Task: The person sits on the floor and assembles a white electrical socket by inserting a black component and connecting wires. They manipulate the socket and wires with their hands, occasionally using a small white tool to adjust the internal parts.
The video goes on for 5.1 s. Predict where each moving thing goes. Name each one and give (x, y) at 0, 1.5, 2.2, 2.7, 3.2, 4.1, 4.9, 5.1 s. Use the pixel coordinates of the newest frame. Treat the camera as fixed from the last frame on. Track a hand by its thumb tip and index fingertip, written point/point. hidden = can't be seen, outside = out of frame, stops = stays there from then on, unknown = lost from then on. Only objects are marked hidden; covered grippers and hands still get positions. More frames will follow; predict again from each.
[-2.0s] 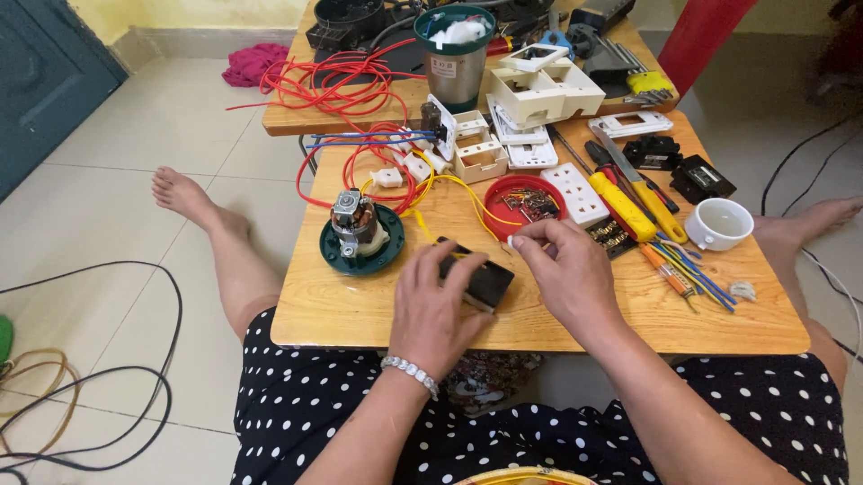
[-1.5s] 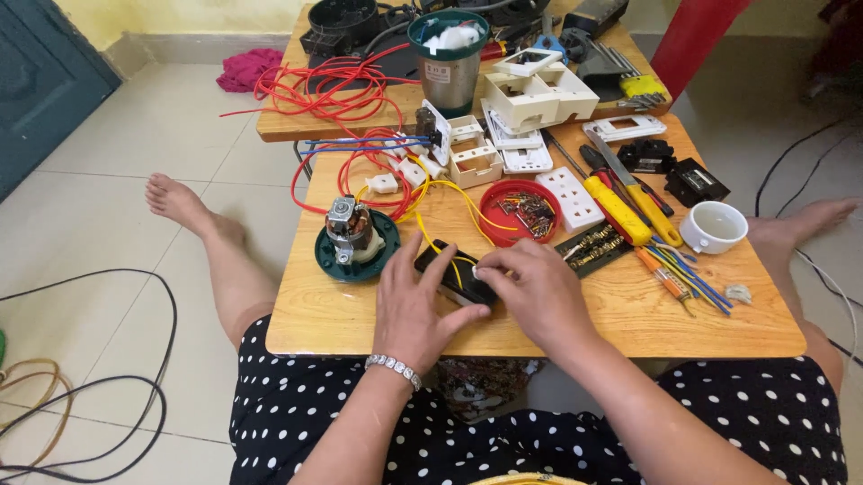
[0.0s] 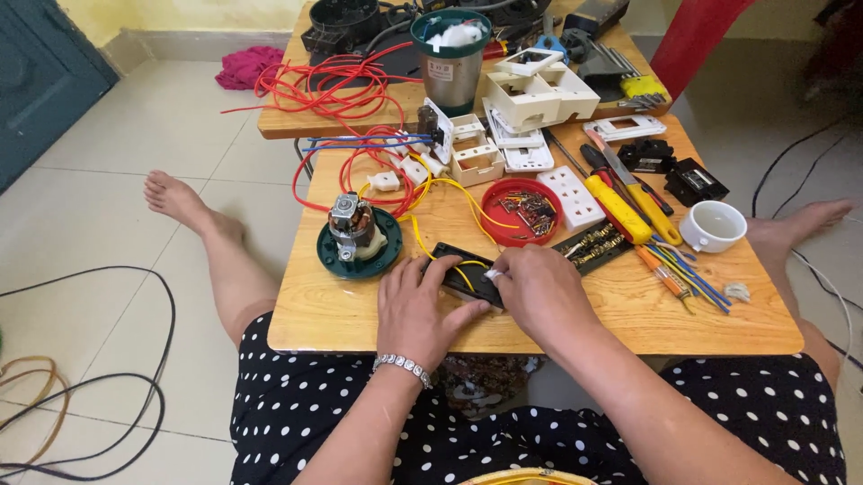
small white cotton wad: (491, 273) (496, 262) (480, 272) (481, 280) (456, 248) (450, 275) (467, 282) hidden
left hand: (488, 303)/(459, 258) (489, 302)/(461, 257) (471, 290)/(443, 236) (467, 290)/(438, 233) (470, 293)/(438, 229) (501, 323)/(436, 219) stops
right hand: (500, 280)/(499, 275) (505, 270)/(503, 269) (482, 282)/(487, 281) (484, 291)/(488, 293) (466, 255)/(462, 247) (468, 273)/(464, 273) (486, 279)/(482, 280) (468, 250)/(470, 247)

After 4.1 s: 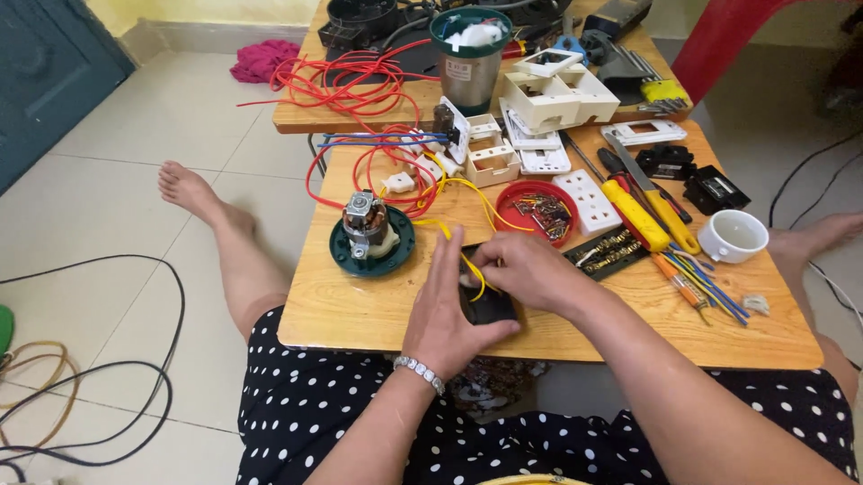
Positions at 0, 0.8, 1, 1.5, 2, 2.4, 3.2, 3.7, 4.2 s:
small white cotton wad: (468, 279) (485, 287) hidden hidden hidden hidden hidden hidden hidden
right hand: (487, 277)/(482, 277) (505, 284)/(500, 285) (487, 254)/(489, 251) (492, 256)/(492, 252) (481, 254)/(481, 251) (490, 253)/(492, 251) (480, 258)/(481, 253) stops

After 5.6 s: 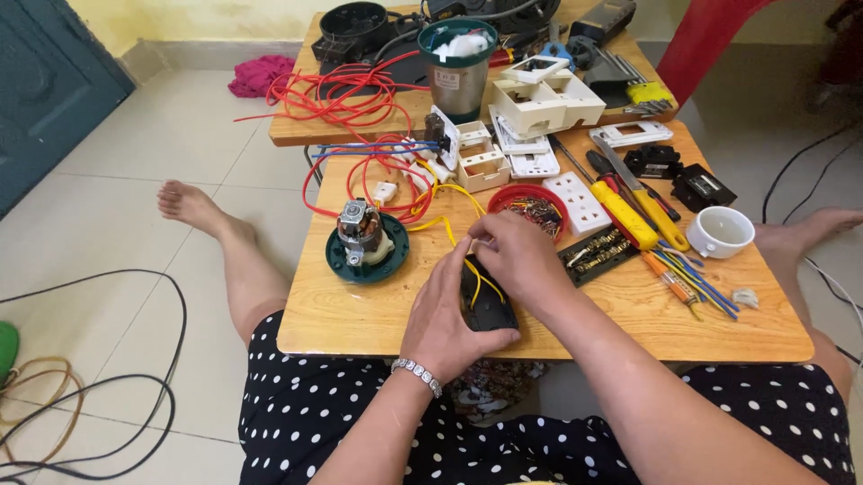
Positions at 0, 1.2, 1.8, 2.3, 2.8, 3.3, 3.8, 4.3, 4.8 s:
white and black socket block with yellow wires: (487, 295) (486, 296) (488, 289) (489, 289) (491, 289) (489, 290) (490, 290) (479, 279) (475, 280)
small white cotton wad: (475, 242) hidden (509, 229) (488, 245) (490, 249) (504, 285) (523, 312) (517, 284) (519, 283)
left hand: (519, 337)/(465, 234) (518, 335)/(469, 234) (518, 333)/(466, 234) (523, 328)/(466, 231) (523, 330)/(471, 232) (521, 330)/(469, 233) (520, 330)/(471, 233) (517, 325)/(467, 242) (512, 319)/(462, 238)
right hand: (477, 251)/(473, 241) (478, 256)/(477, 253) (506, 237)/(513, 221) (490, 250)/(488, 238) (488, 253)/(490, 244) (509, 283)/(511, 284) (529, 316)/(530, 314) (520, 287)/(524, 283) (519, 289)/(524, 286)

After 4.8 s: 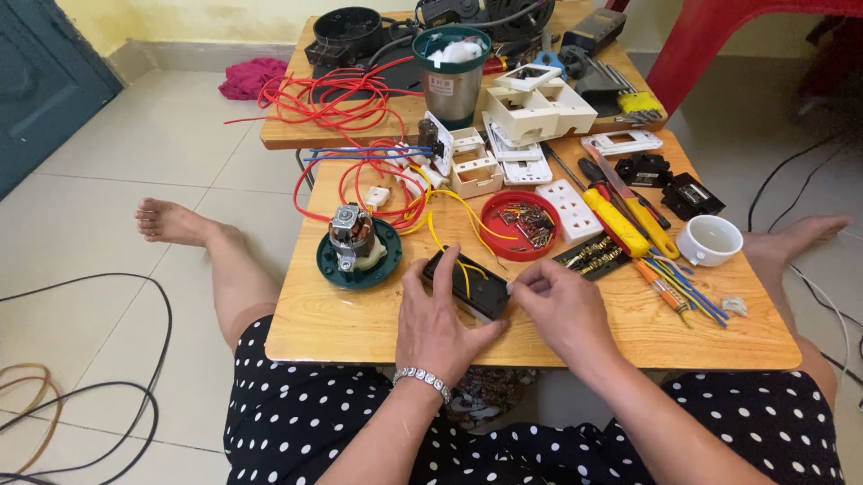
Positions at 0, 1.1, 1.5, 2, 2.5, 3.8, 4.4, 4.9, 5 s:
white and black socket block with yellow wires: (468, 286) (464, 287) (462, 289) (460, 287) (491, 264) (480, 270) (480, 270) (472, 269) (471, 270)
small white cotton wad: (511, 288) (464, 285) (446, 272) (459, 283) (524, 250) (486, 240) (488, 240) (502, 246) (485, 243)
left hand: (504, 323)/(454, 244) (499, 318)/(435, 235) (500, 319)/(439, 239) (500, 319)/(430, 237) (490, 250)/(475, 259) (497, 287)/(474, 265) (496, 287)/(471, 265) (478, 270)/(466, 266) (474, 270)/(464, 264)
right hand: (511, 294)/(516, 291) (471, 298)/(472, 288) (453, 275)/(456, 269) (465, 294)/(471, 289) (530, 253)/(532, 246) (490, 248)/(494, 244) (496, 249)/(498, 241) (508, 251)/(509, 243) (490, 249)/(492, 241)

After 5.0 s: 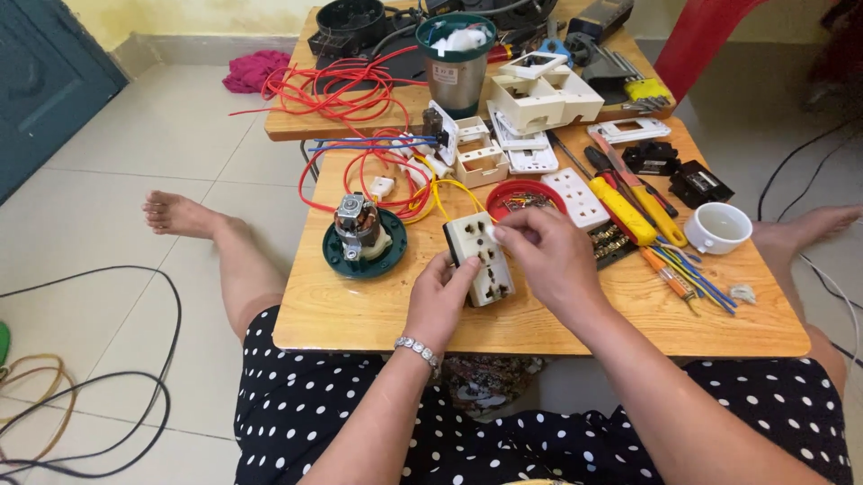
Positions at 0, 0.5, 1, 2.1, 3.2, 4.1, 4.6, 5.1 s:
white and black socket block with yellow wires: (479, 259) (459, 258) (460, 258) (463, 259) (469, 262) stops
small white cotton wad: (494, 232) (475, 240) (457, 248) (501, 257) (480, 235) (455, 221) (440, 233) hidden
left hand: (482, 259)/(471, 253) (474, 270)/(441, 240) (472, 273)/(442, 236) (472, 263)/(428, 242) (472, 273)/(433, 235) stops
right hand: (499, 238)/(501, 229) (463, 250)/(465, 246) (461, 257)/(462, 250) (512, 268)/(511, 262) (482, 245)/(485, 235) (460, 222)/(457, 214) (444, 231)/(447, 227) (450, 240)/(452, 239)

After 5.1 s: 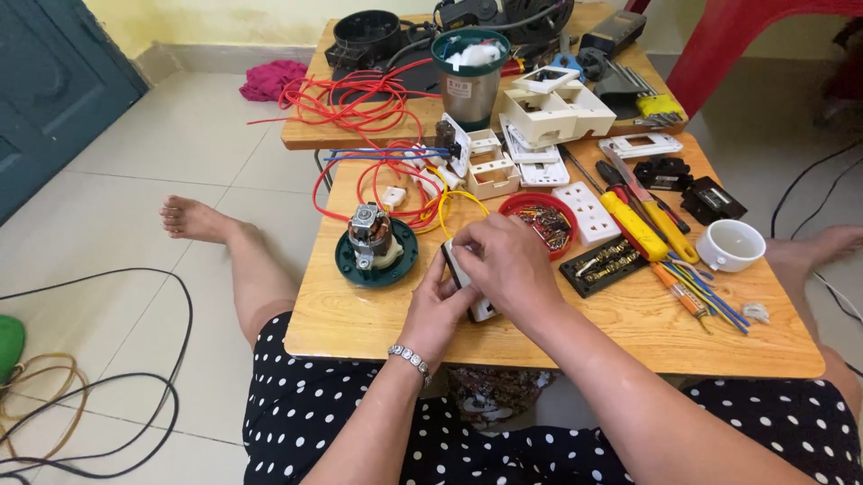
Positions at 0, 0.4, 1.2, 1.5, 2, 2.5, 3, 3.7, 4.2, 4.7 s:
small white cotton wad: hidden hidden (495, 247) (487, 251) (473, 258) (458, 266) (487, 322) (508, 312) (505, 306) (510, 304)
left hand: (482, 288)/(446, 244) (483, 286)/(443, 247) (481, 284)/(441, 246) (478, 284)/(437, 245) (446, 261)/(437, 244) (445, 262)/(437, 246) (466, 261)/(438, 249) (484, 269)/(439, 255) stops
right hand: (457, 251)/(460, 250) (473, 272)/(474, 268) (502, 256)/(504, 250) (466, 272)/(464, 265) (466, 274)/(465, 268) (465, 271)/(466, 266) (495, 329)/(495, 325) (515, 320)/(513, 314) (509, 313)/(510, 308) (515, 311)/(515, 307)

